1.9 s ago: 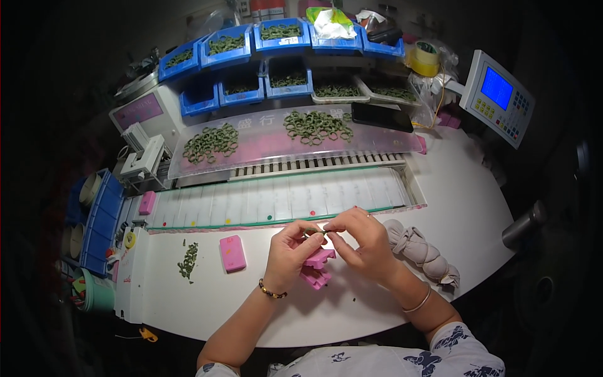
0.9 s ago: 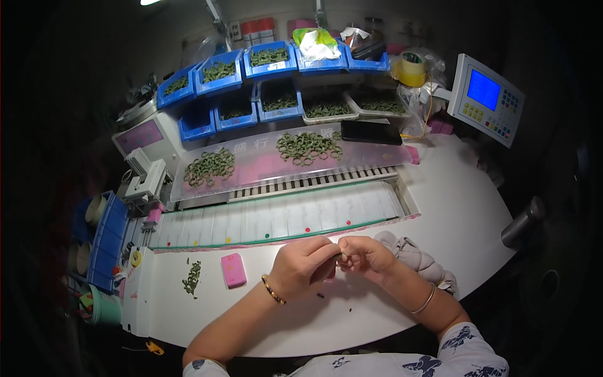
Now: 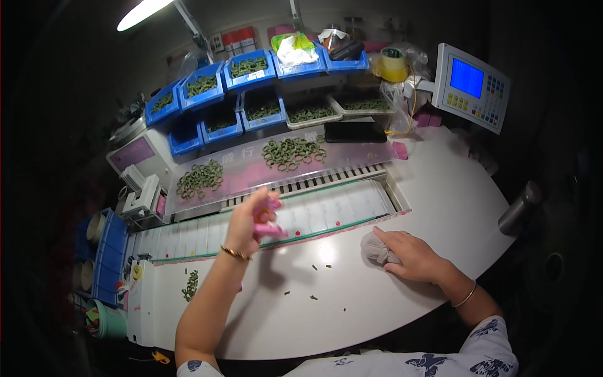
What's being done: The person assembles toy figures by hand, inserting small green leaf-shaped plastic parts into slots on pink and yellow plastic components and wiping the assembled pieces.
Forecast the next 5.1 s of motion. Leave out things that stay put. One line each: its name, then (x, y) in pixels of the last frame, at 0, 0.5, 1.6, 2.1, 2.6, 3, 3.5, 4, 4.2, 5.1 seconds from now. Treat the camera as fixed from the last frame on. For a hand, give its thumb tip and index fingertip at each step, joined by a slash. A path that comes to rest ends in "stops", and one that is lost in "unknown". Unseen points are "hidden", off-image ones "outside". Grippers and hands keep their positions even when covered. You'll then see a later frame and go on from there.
pink rubber mold: (269, 219) (317, 271) (298, 251) (302, 248) (272, 250) (235, 231) (218, 224) (149, 236) stops
pink rubber mold: (226, 278) (226, 278) (226, 278) (226, 278) (226, 278) (226, 278) (226, 278) (276, 261) (299, 261) (309, 251)
gray tied cloth bundle: (391, 253) (331, 269) (415, 257) (395, 258) stops
left hand: (261, 184)/(275, 195) (299, 231)/(320, 229) (284, 233)/(295, 235) (308, 252)/(303, 232) (290, 260)/(273, 250) (250, 238)/(238, 231) (228, 230)/(211, 225) (292, 278)/(278, 243) (318, 280)/(310, 228) (287, 240)/(308, 238)
right hand: (388, 261)/(378, 234) (355, 270)/(331, 254) (358, 259)/(345, 233) (321, 257)/(325, 245) (307, 246)/(310, 235) (310, 248)/(303, 237) (310, 256)/(303, 246) (300, 280)/(294, 251) (303, 282)/(302, 248) (323, 239)/(311, 224)

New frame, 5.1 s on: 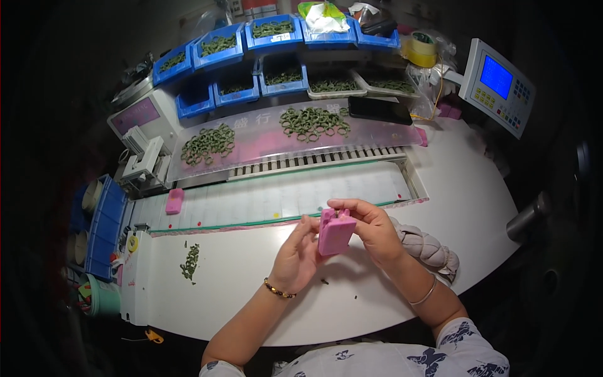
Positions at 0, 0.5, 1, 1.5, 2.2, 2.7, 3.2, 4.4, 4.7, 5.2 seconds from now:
pink rubber mold: (335, 233) (304, 260) (309, 261) (308, 265) (320, 274) (316, 286) (191, 93) (323, 292) (290, 324) (304, 238)
gray tied cloth bundle: (424, 250) (424, 250) (424, 250) (424, 250) (424, 250) (424, 250) (424, 250) (370, 246) (355, 276) (401, 239)
small green ring: hidden (306, 248) (309, 255) (329, 223) (324, 235) (318, 247) hidden hidden hidden hidden
left hand: (305, 218)/(327, 217) (294, 215)/(313, 232) (289, 224)/(299, 225) (286, 213)/(310, 225) (324, 236)/(325, 236) (323, 250)/(322, 244) (195, 65)/(213, 76) (331, 219)/(343, 215) (330, 227)/(325, 206) (300, 210)/(308, 212)
right hand: (344, 220)/(332, 202) (309, 271)/(312, 212) (318, 257)/(314, 249) (341, 225)/(338, 217) (337, 239)/(337, 233) (342, 234)/(341, 243) (340, 272)/(329, 255) (390, 259)/(371, 247) (379, 285)/(353, 277) (401, 249)/(390, 229)

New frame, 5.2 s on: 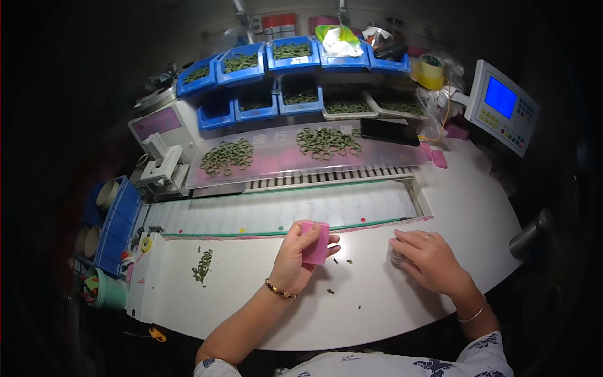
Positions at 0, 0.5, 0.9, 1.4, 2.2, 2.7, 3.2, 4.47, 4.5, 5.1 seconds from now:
pink rubber mold: (315, 242) (348, 253) (325, 241) (234, 204) (166, 210) stops
gray tied cloth bundle: (405, 254) (424, 270) stops
left hand: (312, 223)/(318, 225) (341, 258)/(337, 246) (329, 252)/(318, 237) (239, 210)/(230, 205) (380, 297)/(396, 270) (332, 354)/(349, 330) (310, 359)/(321, 342) (308, 363)/(312, 353) (307, 363)/(310, 354) outside/(267, 375)
right hand: (404, 263)/(395, 244) (351, 263)/(357, 250) (343, 257)/(342, 242) (423, 243)/(427, 217) (445, 197)/(453, 183) unknown

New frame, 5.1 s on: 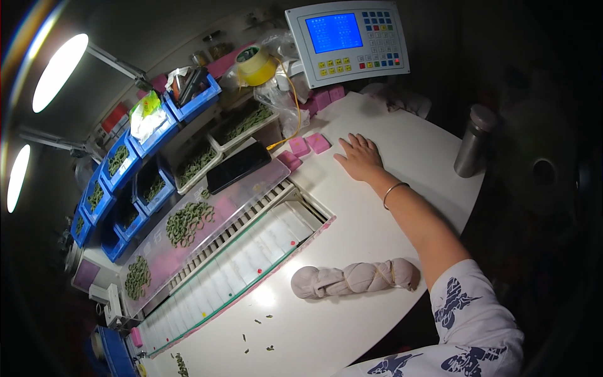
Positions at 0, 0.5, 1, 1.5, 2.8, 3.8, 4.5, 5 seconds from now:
pink rubber mold: (318, 143) (312, 138) (314, 134) (310, 140) (336, 228) (229, 308) (225, 329) (230, 320)
pink rubber mold: (299, 146) (299, 146) (307, 147) (305, 150) (325, 243) (221, 336) stops
row of pink rubber molds: (288, 161) (288, 161) (293, 155) hidden (311, 259) (191, 359) stops
left hand: outside (278, 239)/(265, 213) (304, 168)/(287, 149) (311, 159)/(295, 145) (327, 264)/(307, 238) (219, 305)/(233, 288) (256, 336)/(237, 294) (259, 324)/(234, 310)
right hand: (336, 157)/(343, 139) (317, 149)/(320, 134) (311, 137)/(317, 127) (303, 145)/(306, 130) (321, 232)/(323, 208) (258, 311)/(217, 277) (245, 328)/(232, 312) (250, 297)/(235, 285)

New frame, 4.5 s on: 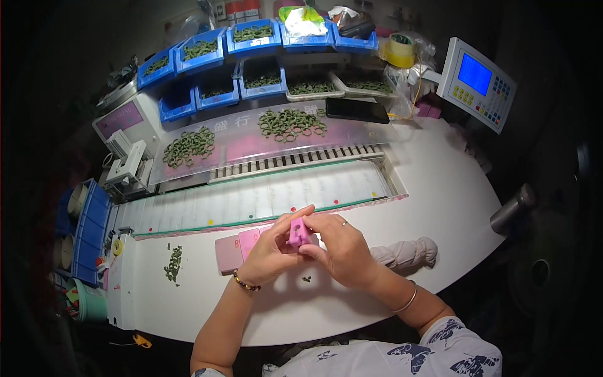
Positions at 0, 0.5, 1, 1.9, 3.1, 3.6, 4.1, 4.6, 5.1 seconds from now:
gray tied cloth bundle: (398, 255) (398, 255) (398, 255) (398, 255) (398, 255) (398, 255) (382, 260) (389, 218) (356, 260)
pink rubber mold: (300, 233) (313, 227) (284, 262) (267, 248) (283, 270) (224, 178) (283, 203) (299, 277) (311, 299)
small green ring: hidden (317, 220) (290, 244) (289, 257) (306, 226) hidden hidden hidden hidden
left hand: (311, 258)/(309, 210) (317, 248)/(300, 223) (286, 219)/(298, 226) (254, 211)/(272, 219) (302, 236)/(307, 239) (243, 155)/(247, 167) (282, 160)/(301, 177) (277, 232)/(304, 234) (287, 238)/(312, 236)
right hand: (306, 244)/(308, 222) (331, 216)/(321, 198) (296, 268)/(291, 222) (305, 256)/(303, 251) (317, 245)/(314, 235) (346, 250)/(345, 244) (378, 276)/(369, 248) (394, 245)/(384, 218) (366, 288)/(344, 271)

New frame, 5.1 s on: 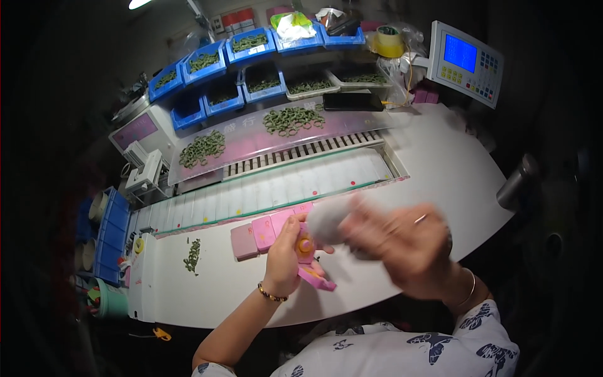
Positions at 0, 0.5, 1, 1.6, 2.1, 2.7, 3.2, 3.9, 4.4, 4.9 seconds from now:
gray tied cloth bundle: (353, 226) (386, 220) (400, 219) stops
pink rubber mold: (309, 258) (280, 243) (300, 221) (282, 197) (212, 196) (187, 183) stops
pink rubber mold: (302, 212) (302, 212) (302, 212) (302, 212) (307, 216) (306, 199) (300, 211) (300, 220) (296, 235) (297, 229)
left hand: (295, 217)/(319, 216) (266, 217)/(291, 223) (305, 230)/(301, 219) (301, 233)/(280, 216) (218, 202)/(208, 197) (297, 198)/(313, 191) (318, 237)/(312, 185) (291, 196)/(309, 205) (285, 202)/(296, 209) (282, 194)/(291, 207)
right hand: (369, 257)/(343, 237) (389, 236)/(370, 215) (318, 241)/(316, 219) (309, 209)/(312, 199) (315, 235)/(307, 193) (315, 226)/(309, 170) (313, 229)/(308, 202) (311, 230)/(299, 199) (302, 230)/(297, 210) (304, 234)/(306, 225)

